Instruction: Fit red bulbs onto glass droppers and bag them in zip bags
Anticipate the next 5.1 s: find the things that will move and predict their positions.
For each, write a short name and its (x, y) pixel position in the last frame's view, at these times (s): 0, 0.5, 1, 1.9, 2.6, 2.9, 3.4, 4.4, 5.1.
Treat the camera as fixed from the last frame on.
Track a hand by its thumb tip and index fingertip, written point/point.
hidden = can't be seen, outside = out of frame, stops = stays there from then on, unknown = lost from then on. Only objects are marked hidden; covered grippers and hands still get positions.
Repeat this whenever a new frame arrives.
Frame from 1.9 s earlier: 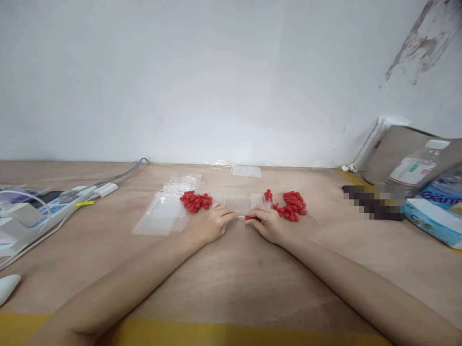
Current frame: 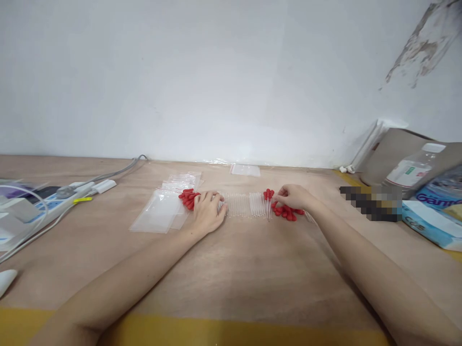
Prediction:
red rubber bulb: hidden (279, 195) (275, 185) (254, 210) (250, 217) (250, 218) (253, 217) (280, 187) hidden
clear glass dropper tube: hidden hidden hidden (236, 208) (236, 216) (236, 217) (240, 216) (277, 201) hidden
left hand: (225, 204)/(224, 201) (228, 198)/(220, 196) (225, 198)/(219, 195) (235, 214)/(235, 212) (238, 218)/(241, 218) (239, 219)/(242, 218) (236, 218)/(238, 219) (227, 202)/(228, 202) (228, 201)/(223, 200)
right hand: (273, 197)/(278, 201) (270, 201)/(275, 206) (271, 188)/(272, 186) (252, 212)/(248, 211) (249, 219)/(246, 219) (247, 221)/(245, 219) (251, 219)/(249, 219) (275, 180)/(276, 185) (288, 209)/(290, 214)

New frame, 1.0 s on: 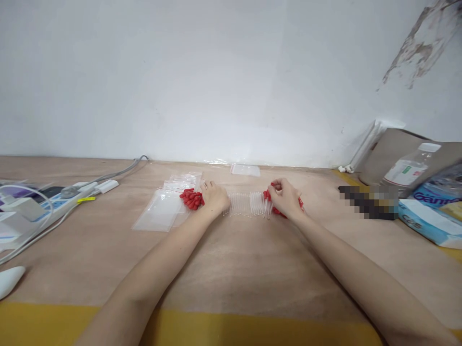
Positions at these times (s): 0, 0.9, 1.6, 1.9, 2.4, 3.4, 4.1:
red rubber bulb: (275, 185) (254, 209) (250, 216) (250, 217) (253, 215) (280, 187) hidden
clear glass dropper tube: hidden (237, 207) (237, 215) (237, 216) (240, 215) (277, 200) hidden
left hand: (225, 197)/(220, 195) (236, 213)/(235, 211) (239, 217)/(241, 217) (240, 218)/(242, 217) (236, 217)/(238, 218) (227, 201)/(228, 201) (228, 200)/(224, 199)
right hand: (271, 187)/(271, 186) (252, 211)/(248, 210) (249, 217)/(246, 217) (247, 220)/(245, 218) (251, 217)/(249, 218) (275, 179)/(276, 184) (288, 208)/(290, 213)

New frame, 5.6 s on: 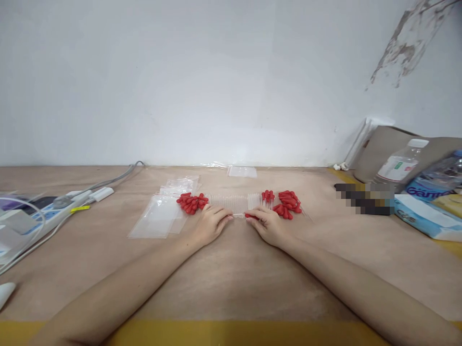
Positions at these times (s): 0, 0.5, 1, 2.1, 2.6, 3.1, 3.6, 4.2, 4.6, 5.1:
red rubber bulb: (249, 216) (251, 218) (250, 225) (274, 190) hidden hidden hidden hidden hidden hidden
clear glass dropper tube: (236, 216) (239, 219) (238, 223) (270, 205) hidden hidden hidden hidden hidden hidden
red rubber bulb: hidden hidden hidden hidden (262, 185) (261, 177) (261, 209) (255, 217) stops
left hand: (232, 217)/(233, 217) (235, 221)/(239, 219) (235, 225)/(239, 222) (233, 215)/(235, 209) (229, 213)/(227, 210) (226, 203)/(220, 202) (225, 201)/(217, 199) (233, 218)/(236, 218) (236, 220)/(239, 219) (238, 223)/(241, 223)
right hand: (249, 218)/(243, 215) (248, 221)/(245, 221) (246, 227)/(246, 229) (268, 187)/(272, 186) (264, 183)/(268, 181) (258, 182)/(256, 179) (259, 213)/(256, 208) (255, 219)/(250, 217) (254, 221)/(249, 219) (252, 222)/(249, 222)

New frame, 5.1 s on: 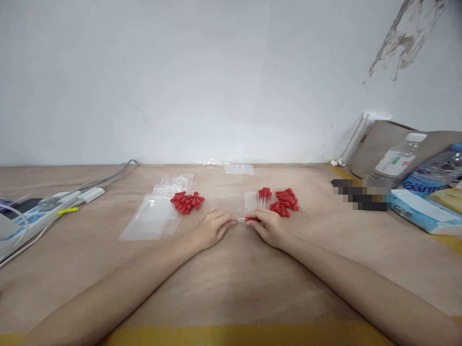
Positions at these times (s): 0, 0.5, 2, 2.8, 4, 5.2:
red rubber bulb: hidden hidden hidden (285, 188) (248, 219) (244, 224)
left hand: (234, 223)/(237, 222) (236, 225)/(238, 227) (218, 208)/(216, 205) (224, 200)/(215, 199) (228, 222)/(232, 224) (230, 224)/(231, 229)
right hand: (249, 221)/(245, 222) (246, 226)/(245, 226) (286, 199)/(288, 200) (283, 191)/(283, 188) (247, 221)/(243, 222) (241, 226)/(237, 226)

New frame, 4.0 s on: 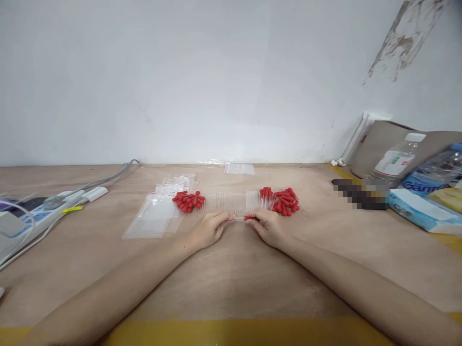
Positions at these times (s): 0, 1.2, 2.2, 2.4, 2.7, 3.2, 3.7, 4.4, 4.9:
red rubber bulb: hidden hidden hidden (289, 193) (290, 192) (269, 191) (248, 220) (249, 223) (247, 225)
left hand: (229, 220)/(233, 223) (232, 223)/(233, 228) (227, 212)/(227, 207) (217, 208)/(216, 205) (223, 198)/(216, 198) (225, 193)/(222, 195) (229, 219)/(229, 220) (232, 223)/(232, 227) (234, 226)/(231, 231)
right hand: (248, 220)/(244, 220) (242, 225)/(238, 225) (270, 183)/(275, 184) (284, 194)/(288, 198) (290, 198)/(290, 200) (269, 193)/(265, 190) (248, 223)/(243, 219) (248, 225)/(245, 226) (244, 229)/(243, 229)

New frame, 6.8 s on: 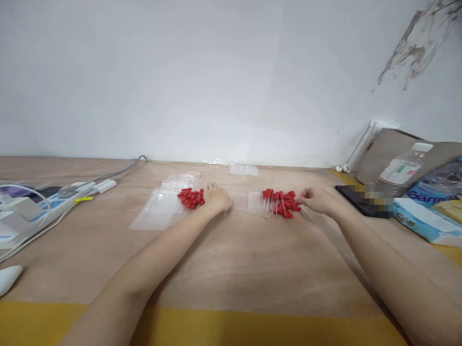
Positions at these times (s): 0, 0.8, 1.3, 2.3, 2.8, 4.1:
red rubber bulb: (298, 201) (250, 220) (249, 219) (249, 222) (250, 222) (263, 193)
clear glass dropper tube: hidden (232, 212) (235, 217) (236, 222) (238, 221) (250, 205)
left hand: (229, 199)/(222, 196) (228, 216)/(230, 214) (232, 220)/(235, 219) (235, 222)/(239, 223) (236, 223)/(238, 223) (235, 220)/(241, 207)
right hand: (295, 199)/(301, 202) (252, 223)/(249, 220) (249, 223)/(245, 221) (245, 224)/(244, 226) (242, 230)/(239, 220) (258, 198)/(258, 189)

